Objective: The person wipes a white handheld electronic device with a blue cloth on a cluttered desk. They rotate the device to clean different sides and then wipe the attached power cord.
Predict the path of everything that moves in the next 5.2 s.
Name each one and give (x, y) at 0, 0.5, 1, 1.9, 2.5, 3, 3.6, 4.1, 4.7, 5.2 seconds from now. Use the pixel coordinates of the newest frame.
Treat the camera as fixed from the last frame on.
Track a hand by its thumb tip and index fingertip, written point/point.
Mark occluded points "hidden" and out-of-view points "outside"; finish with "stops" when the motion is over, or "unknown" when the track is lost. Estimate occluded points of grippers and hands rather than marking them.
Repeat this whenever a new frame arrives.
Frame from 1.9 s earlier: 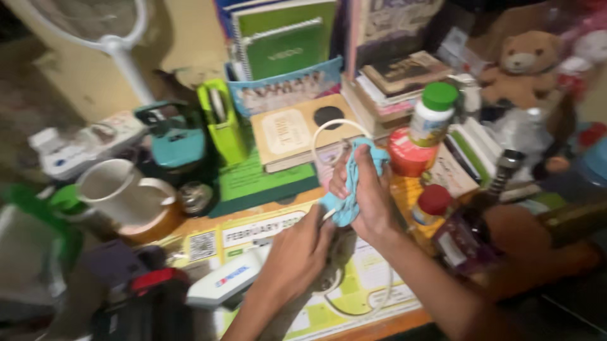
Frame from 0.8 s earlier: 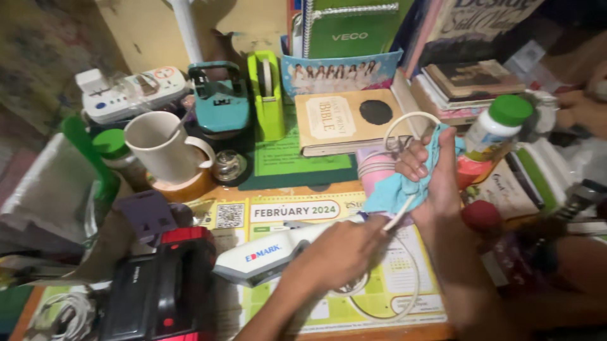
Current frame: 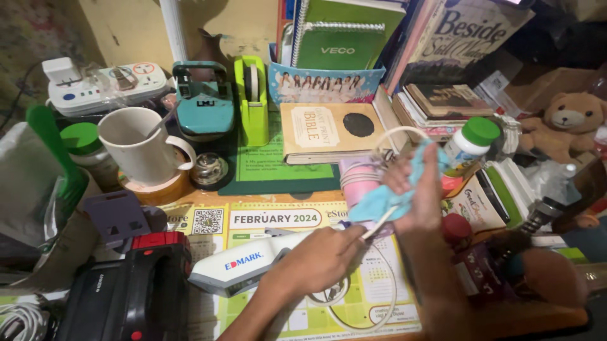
light blue cloth: (398, 191) (387, 193) (390, 193) (381, 195) (371, 189) (387, 191) (377, 194) (369, 194) (371, 197) (378, 192)
white power cord: (379, 224) (373, 220) (377, 220) (370, 218) (359, 220) (371, 225) (363, 224) (358, 220) (353, 218) (359, 217)
left hand: (361, 244)/(361, 242) (362, 236)/(360, 237) (365, 235)/(358, 239) (359, 232)/(353, 236) (359, 227)/(357, 233) (370, 232)/(369, 235) (363, 229)/(362, 233) stops
right hand: (434, 143)/(412, 155) (417, 145)/(398, 159) (420, 147)/(401, 163) (405, 154)/(390, 168) (380, 163)/(364, 184) (402, 155)/(379, 172) (390, 162)/(367, 178) (384, 167)/(364, 185) (386, 171)/(365, 184) (390, 166)/(375, 178)

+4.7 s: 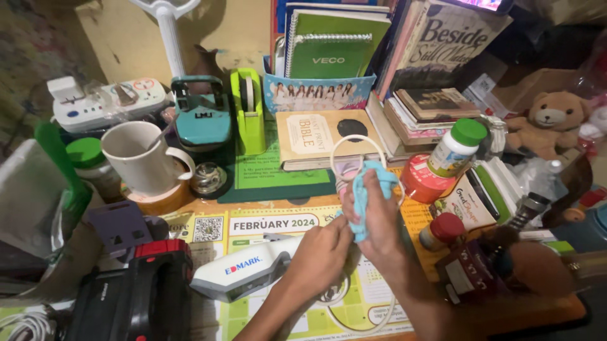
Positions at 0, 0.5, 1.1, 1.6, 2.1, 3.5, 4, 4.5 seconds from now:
light blue cloth: (362, 197) (368, 192) (374, 194) (366, 190) (369, 190) (371, 184) stops
left hand: (351, 227)/(354, 230) (354, 226)/(353, 231) (337, 216)/(335, 221) (338, 213)/(336, 216) (341, 214)/(339, 215) (344, 219)/(342, 223) (341, 221)/(338, 224) (335, 222)/(335, 224)
right hand: (375, 171)/(356, 184) (379, 166)/(365, 178) (391, 163)/(370, 183) (379, 163)/(359, 179) (379, 161)/(364, 176) (378, 158)/(362, 171) (377, 160)/(368, 175) (376, 161)/(368, 171)

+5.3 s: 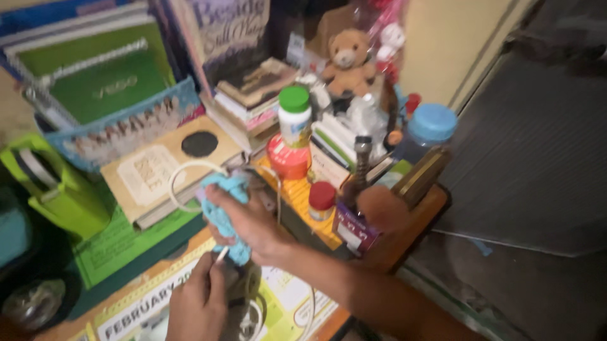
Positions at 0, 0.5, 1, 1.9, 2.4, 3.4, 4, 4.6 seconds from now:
light blue cloth: (222, 212) (225, 223) (225, 221) (225, 215) (228, 218) (228, 226) (237, 213) (246, 217)
white power cord: (222, 254) (224, 258) (226, 256) (226, 256) (229, 257) (226, 263) (231, 264) (237, 260)
left hand: (216, 266)/(217, 256) (221, 269)/(222, 262) (223, 268)/(224, 265) (220, 268)/(222, 270) (226, 274)/(231, 263) (227, 267)/(230, 267) (235, 288)/(233, 280) (236, 278)/(242, 284)
right hand: (208, 192)/(209, 204) (213, 193)/(215, 210) (214, 190)/(213, 210) (214, 190)/(208, 205) (216, 190)/(213, 206) (220, 196)/(218, 216) (235, 179)/(230, 199) (241, 172)/(236, 200)

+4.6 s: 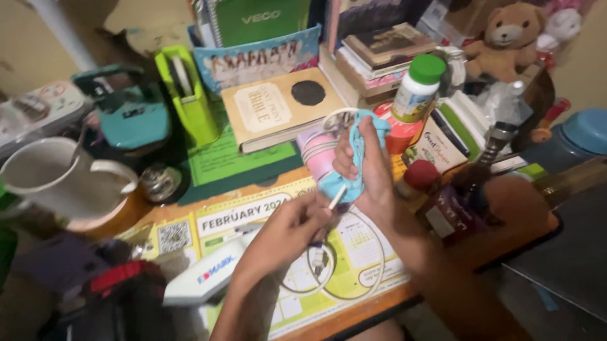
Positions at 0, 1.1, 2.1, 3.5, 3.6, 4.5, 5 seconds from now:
light blue cloth: (355, 161) (326, 138) (354, 152) (341, 170) (351, 155) (344, 167) (346, 163)
white power cord: (337, 197) (319, 184) (325, 178) (323, 196) stops
left hand: (334, 211)/(335, 219) (316, 199)/(308, 179) (311, 190)/(309, 189) (320, 198)/(318, 196) (315, 197)/(314, 201) (317, 199)/(318, 197) (315, 200)/(314, 204)
right hand: (367, 116)/(350, 142) (331, 105)/(319, 125) (373, 105)/(353, 122) (355, 134)/(334, 149) (373, 119)/(348, 132) (360, 130)/(339, 143) (362, 124)/(340, 138)

